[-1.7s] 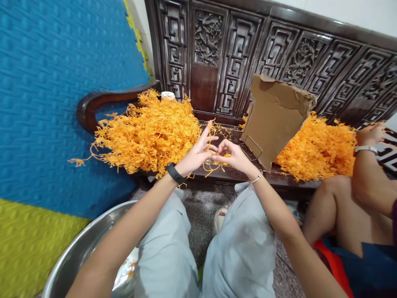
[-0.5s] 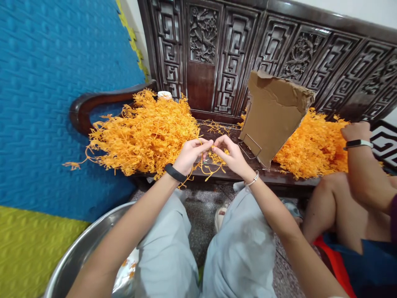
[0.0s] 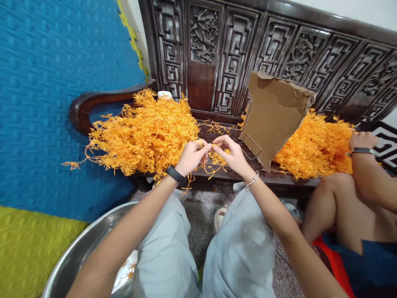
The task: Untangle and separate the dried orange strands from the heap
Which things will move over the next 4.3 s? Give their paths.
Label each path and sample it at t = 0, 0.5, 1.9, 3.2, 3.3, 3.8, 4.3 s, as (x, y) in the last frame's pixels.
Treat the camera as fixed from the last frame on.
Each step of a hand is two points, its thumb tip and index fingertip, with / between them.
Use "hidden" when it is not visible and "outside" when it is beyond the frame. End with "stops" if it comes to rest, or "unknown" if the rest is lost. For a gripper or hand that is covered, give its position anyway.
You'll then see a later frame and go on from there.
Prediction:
orange branched strand, mostly bare: (208, 164) (207, 166) (208, 174) (202, 178) (202, 178) (205, 169) (218, 154)
left hand: (216, 147)/(211, 154) (216, 145)/(208, 153) (207, 141)/(191, 156) (175, 124)/(174, 155) (175, 126)/(174, 156) (200, 130)/(198, 151) (205, 132)/(209, 121)
right hand: (214, 148)/(214, 147) (213, 152)/(216, 156) (238, 149)/(239, 154) (237, 148)/(236, 146) (238, 148)/(236, 145) (237, 138)/(235, 138) (210, 158)/(209, 164)

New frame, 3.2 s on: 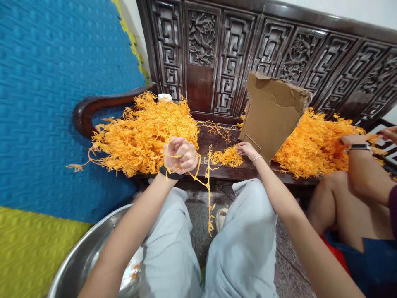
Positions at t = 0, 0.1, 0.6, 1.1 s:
orange branched strand, mostly bare: (202, 178) (202, 178) (204, 168) (217, 154)
left hand: (174, 126)/(174, 155) (175, 127)/(174, 157) (199, 131)/(197, 151) (204, 133)/(207, 122)
right hand: (237, 148)/(236, 146) (237, 148)/(236, 145) (236, 138)/(234, 138) (209, 158)/(209, 164)

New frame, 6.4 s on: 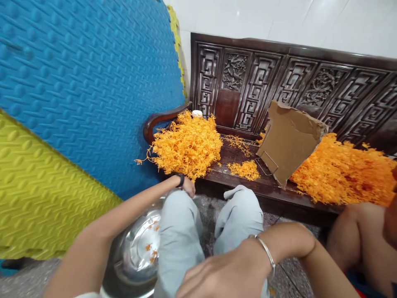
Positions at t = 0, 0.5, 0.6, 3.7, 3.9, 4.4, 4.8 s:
orange strand with leafy tufts: hidden hidden hidden (242, 163) (239, 167) (235, 165) (227, 169)
right hand: outside (204, 166)/(202, 163) (206, 155)/(202, 150) (250, 140)/(237, 140) (246, 150)/(237, 150) (239, 152)/(235, 150) (247, 148)/(242, 152)

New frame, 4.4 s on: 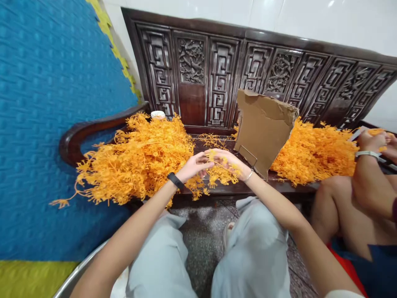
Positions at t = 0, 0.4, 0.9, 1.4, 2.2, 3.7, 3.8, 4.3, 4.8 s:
orange strand with leafy tufts: (211, 173) (201, 182) (198, 185) (195, 186) (201, 178) (207, 189) (207, 187) (209, 195) (199, 197)
left hand: (215, 165)/(213, 158) (213, 170)/(209, 173) (210, 173)/(203, 179) (209, 172)/(198, 166) (211, 160)/(211, 163) (213, 171)/(210, 176) (216, 172)/(213, 176) (216, 174)/(217, 177) (207, 174)/(210, 178)
right hand: (213, 157)/(208, 154) (221, 149)/(216, 155) (213, 164)/(213, 164) (216, 164)/(216, 163) (212, 157)/(213, 160) (209, 169)/(211, 169) (212, 169)/(215, 170) (218, 171)/(220, 172) (209, 172)/(213, 172)

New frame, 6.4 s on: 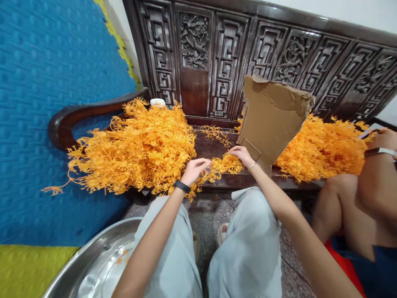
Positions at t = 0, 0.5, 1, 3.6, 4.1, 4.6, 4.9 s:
orange strand with leafy tufts: (205, 175) (201, 174) (199, 176) (216, 188) (209, 185) (193, 175) (193, 174)
left hand: (213, 163)/(213, 163) (203, 158)/(203, 160) (207, 159)/(207, 161) (233, 190)/(233, 189) (227, 185)/(227, 184) (212, 171)/(213, 172) (213, 169)/(210, 163)
right hand: (229, 152)/(231, 152) (230, 150)/(230, 149) (216, 158)/(215, 157) unknown

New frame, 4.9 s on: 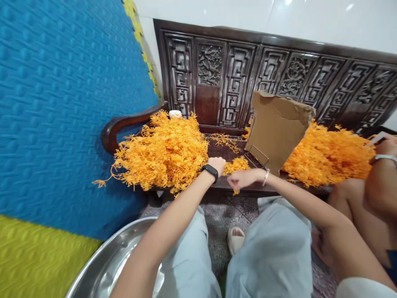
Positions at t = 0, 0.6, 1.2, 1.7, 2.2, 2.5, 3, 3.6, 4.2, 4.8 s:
orange strand with leafy tufts: (208, 174) (216, 174) (218, 170) (218, 166) (215, 171) (213, 169) (215, 167) (225, 169) (232, 171) (218, 169)
small orange tuft: (236, 190) (237, 150) hidden hidden hidden hidden hidden hidden hidden hidden
left hand: (226, 170)/(223, 164) (229, 169)/(223, 168) (233, 160)/(222, 160) (234, 157)/(229, 160) (230, 156)/(227, 161) (229, 154)/(225, 161) (229, 150)/(222, 158) (234, 160)/(225, 164) (242, 158)/(233, 168) (230, 155)/(228, 159)
right hand: (236, 189)/(234, 189) (233, 156)/(234, 155) (227, 154)/(228, 151) (231, 153)/(228, 153) (229, 157)/(228, 156) (227, 154)/(229, 153) (230, 151)/(229, 151) (238, 156)/(239, 160) (239, 143)/(238, 144) (234, 159)/(231, 159)

